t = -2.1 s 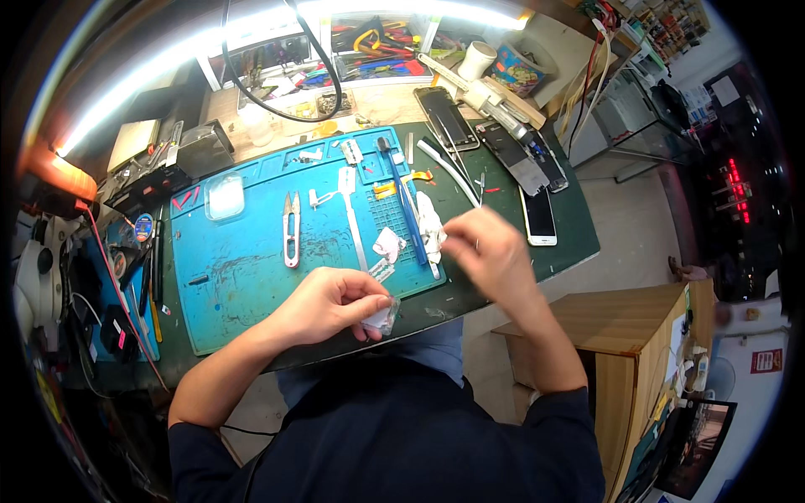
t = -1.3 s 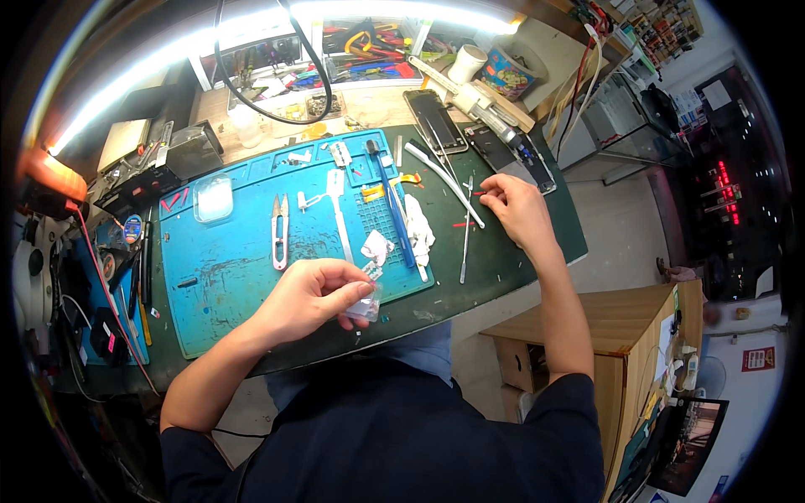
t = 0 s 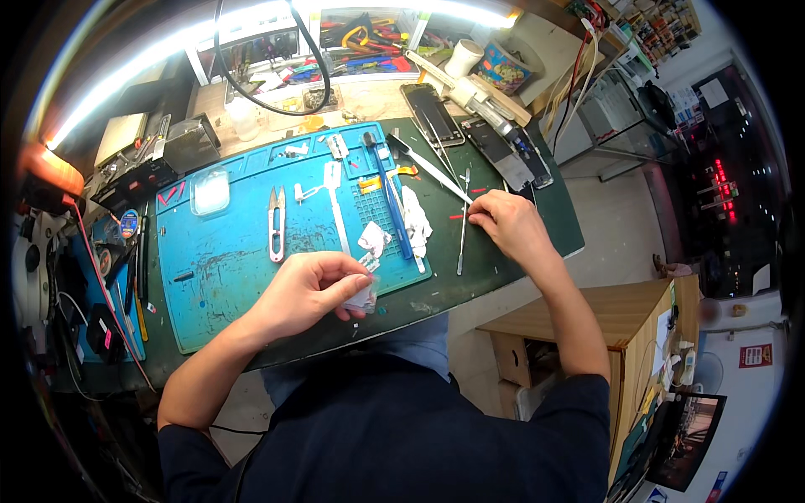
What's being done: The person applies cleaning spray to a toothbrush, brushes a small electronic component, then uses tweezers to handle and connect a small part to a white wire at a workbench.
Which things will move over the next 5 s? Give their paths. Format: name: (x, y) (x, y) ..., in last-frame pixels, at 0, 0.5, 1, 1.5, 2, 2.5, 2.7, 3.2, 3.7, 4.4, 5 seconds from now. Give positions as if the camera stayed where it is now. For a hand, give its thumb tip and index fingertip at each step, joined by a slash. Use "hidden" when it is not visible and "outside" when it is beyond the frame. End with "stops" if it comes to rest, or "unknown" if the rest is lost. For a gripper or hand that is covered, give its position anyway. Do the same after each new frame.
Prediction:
small clear plastic bag: (361, 297) (363, 300) (374, 328) (418, 337) (464, 350) (461, 336) (448, 333) (451, 346) (432, 342) (442, 333) (432, 333)
small red strip: (458, 216) (492, 228) hidden hidden hidden (453, 339) (442, 337) (434, 341) (423, 346) (429, 335) hidden
small white paper wrapper: (374, 238) (374, 238) (374, 238) (374, 238) (374, 238) (374, 238) (375, 236) (445, 347) (430, 340) (438, 331) (427, 333)
left hand: (364, 279)/(370, 284) (366, 282)/(369, 288) (370, 313)/(375, 314) (413, 341)/(419, 330) (457, 349)/(462, 341) (410, 308)/(413, 282) (368, 250)/(371, 222) (434, 342)/(435, 332) (378, 319)/(379, 307) (389, 330)/(392, 321) (428, 346)/(420, 330)
right hand: (474, 218)/(477, 213) (506, 234)/(511, 232) (437, 293)/(439, 293) (432, 285)/(436, 284) (457, 354)/(462, 333) (465, 331)/(465, 329) (454, 327)/(454, 323) (450, 346)/(459, 339) (436, 337)/(439, 333) (441, 332)/(446, 320) (439, 342)/(440, 323)

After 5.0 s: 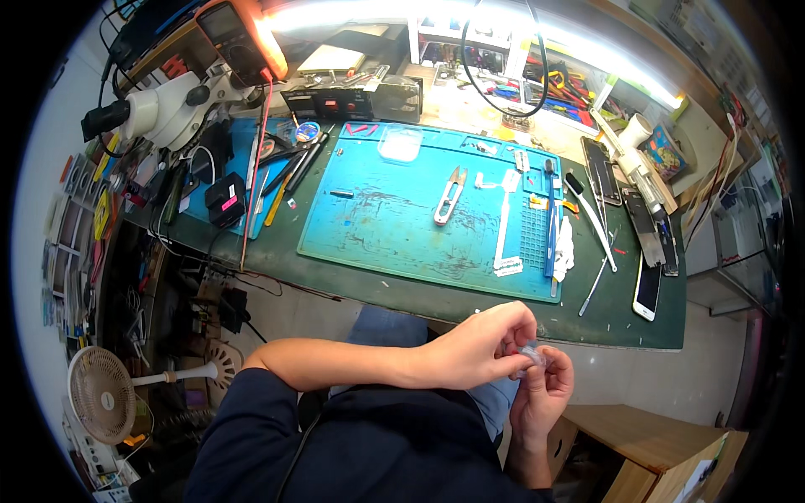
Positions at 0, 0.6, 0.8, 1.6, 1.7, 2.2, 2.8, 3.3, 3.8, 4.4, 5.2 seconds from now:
small clear plastic bag: (532, 356) (532, 384) hidden hidden hidden hidden hidden hidden hidden hidden hidden
small white paper wrapper: (530, 352) (533, 381) hidden hidden hidden hidden hidden hidden hidden hidden hidden
small electronic component: (341, 152) (341, 152) (341, 152) (341, 152) (341, 152) (341, 152) (375, 176) (412, 202) (415, 204) stops
left hand: (527, 362)/(528, 343) (493, 362)/(499, 349) (474, 331)/(482, 328) (510, 394)/(521, 388) (519, 397)/(522, 395) (363, 205)/(368, 190) (358, 160)/(362, 152) (402, 196)/(415, 198) (403, 205)/(411, 204) stops
right hand: (535, 367)/(543, 351) (540, 378)/(541, 372) (552, 343)/(549, 337) (521, 401)/(531, 389) (523, 399)/(527, 394) (545, 334)/(547, 331) (521, 390)/(525, 386) (430, 211)/(425, 186) (422, 215)/(423, 203) stops

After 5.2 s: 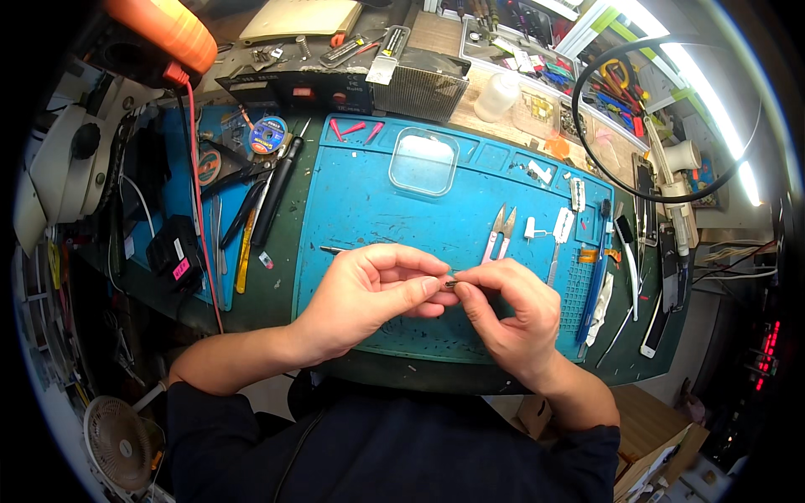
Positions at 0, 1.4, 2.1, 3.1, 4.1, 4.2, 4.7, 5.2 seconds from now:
small electronic component: (450, 284) (449, 291) (450, 287) hidden (445, 311) stops
blue toothbrush: (596, 272) (596, 272) (596, 272) (596, 272) (618, 270) (614, 275) (546, 297) (484, 363)
spray can with red straw: hidden hidden hidden hidden (37, 304) (37, 304) (57, 239) (223, 500)
left hand: (431, 282)/(445, 271) (433, 278)/(444, 294) unknown
right hand: (461, 286)/(464, 277) (461, 290)/(465, 283) (462, 290)/(464, 281) (548, 285)/(553, 277) (613, 289)/(625, 263) (611, 290)/(622, 264) (553, 331)/(556, 292) (503, 390)/(481, 345)

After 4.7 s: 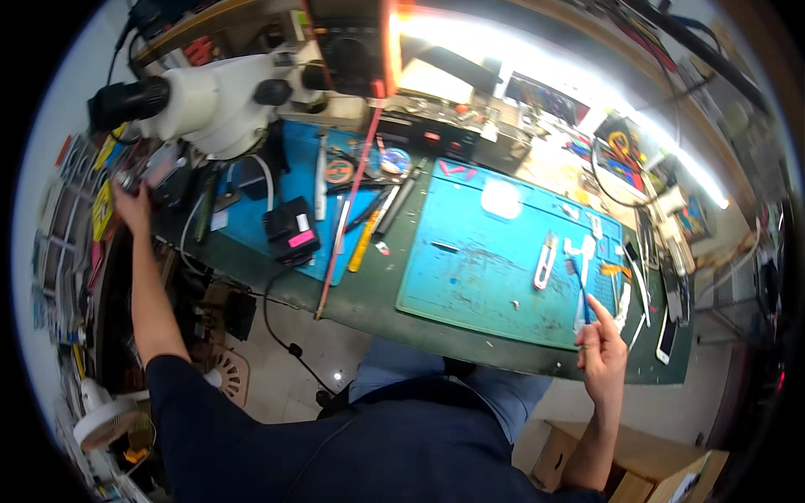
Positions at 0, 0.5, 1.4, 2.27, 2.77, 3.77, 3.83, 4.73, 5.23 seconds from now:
small electronic component: (516, 304) (516, 304) (516, 304) (516, 304) (516, 304) hidden hidden (486, 305) (483, 292)
blue toothbrush: (582, 306) (543, 350) (556, 359) (554, 358) (553, 359) (521, 290) (521, 288) (534, 303) (521, 331)
spray can with red straw: (130, 182) (392, 343) (466, 328) (446, 322) (441, 321) (449, 190) stops
left hand: (141, 179)/(115, 176) (377, 338)/(385, 333) (439, 321)/(468, 328) (432, 323)/(464, 327) (433, 325)/(465, 329) (471, 199)/(434, 131) (470, 203)/(430, 133) (486, 304)/(490, 299) (479, 293)/(483, 287)
right hand: (589, 329)/(590, 300) (559, 365)/(539, 334) (569, 370)/(547, 342) (567, 368)/(545, 341) (566, 370)/(544, 341) (517, 309)/(523, 303) (517, 311)/(523, 304) (517, 336)/(530, 311) (516, 360)/(528, 326)

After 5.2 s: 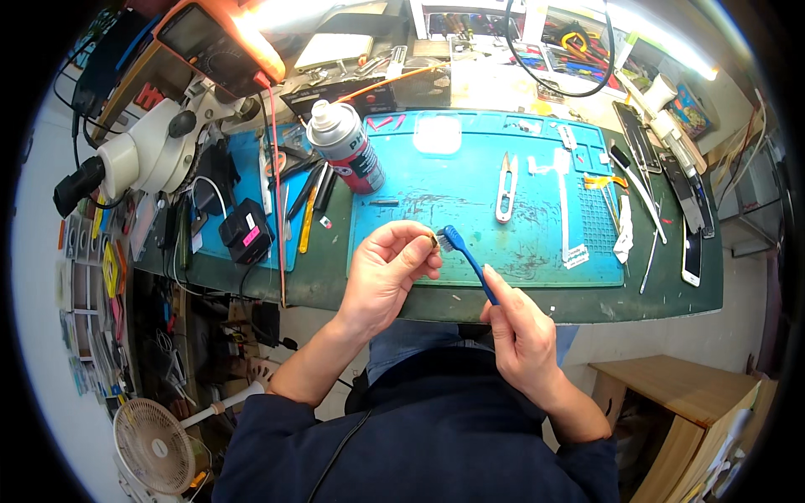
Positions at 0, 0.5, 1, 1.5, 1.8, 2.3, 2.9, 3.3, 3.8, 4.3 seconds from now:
small electronic component: (434, 239) (437, 244) (440, 249) (442, 246) (442, 250) (441, 247) (445, 247) stops
blue toothbrush: (479, 273) (473, 281) (472, 278) (475, 278) (473, 282) (480, 284) stops
left hand: (421, 242)/(427, 233) (428, 249)/(431, 241) (426, 249)/(429, 241) (432, 252)/(431, 244) (431, 255)/(431, 249) (430, 249)/(434, 242) (433, 252)/(437, 246) stops
right hand: (493, 308)/(489, 265) (488, 317)/(480, 272) (487, 317)/(479, 274) (487, 317)/(482, 275) (479, 320)/(475, 282) (493, 320)/(488, 280) stops

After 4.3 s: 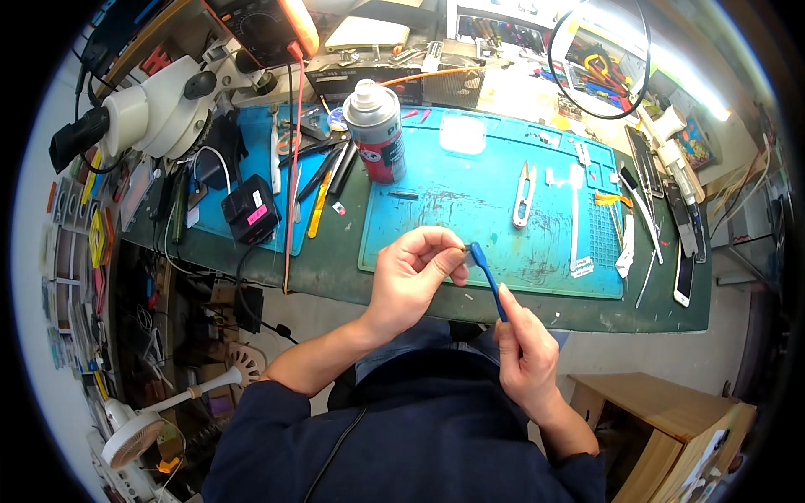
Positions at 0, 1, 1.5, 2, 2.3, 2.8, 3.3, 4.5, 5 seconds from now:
small electronic component: (465, 248) (463, 252) (462, 256) (463, 256) (457, 249) (460, 249) (460, 253) hidden (488, 251)
blue toothbrush: (494, 288) (493, 292) (493, 299) (495, 297) (486, 289) (494, 286) (498, 290) (591, 216) (596, 224)
left hand: (454, 253)/(457, 247) (458, 255)/(460, 250) (453, 255)/(456, 250) (453, 256)/(456, 249) (451, 253)/(454, 248) (452, 255)/(455, 250) (451, 252)/(454, 249) (473, 257)/(485, 249) (455, 234)/(463, 224)
right hand: (502, 325)/(501, 285) (503, 331)/(502, 291) (500, 331)/(500, 289) (502, 334)/(500, 292) (498, 330)/(497, 289) (507, 321)/(509, 279) (511, 324)/(512, 284) (593, 245)/(599, 223) (595, 258)/(600, 241)

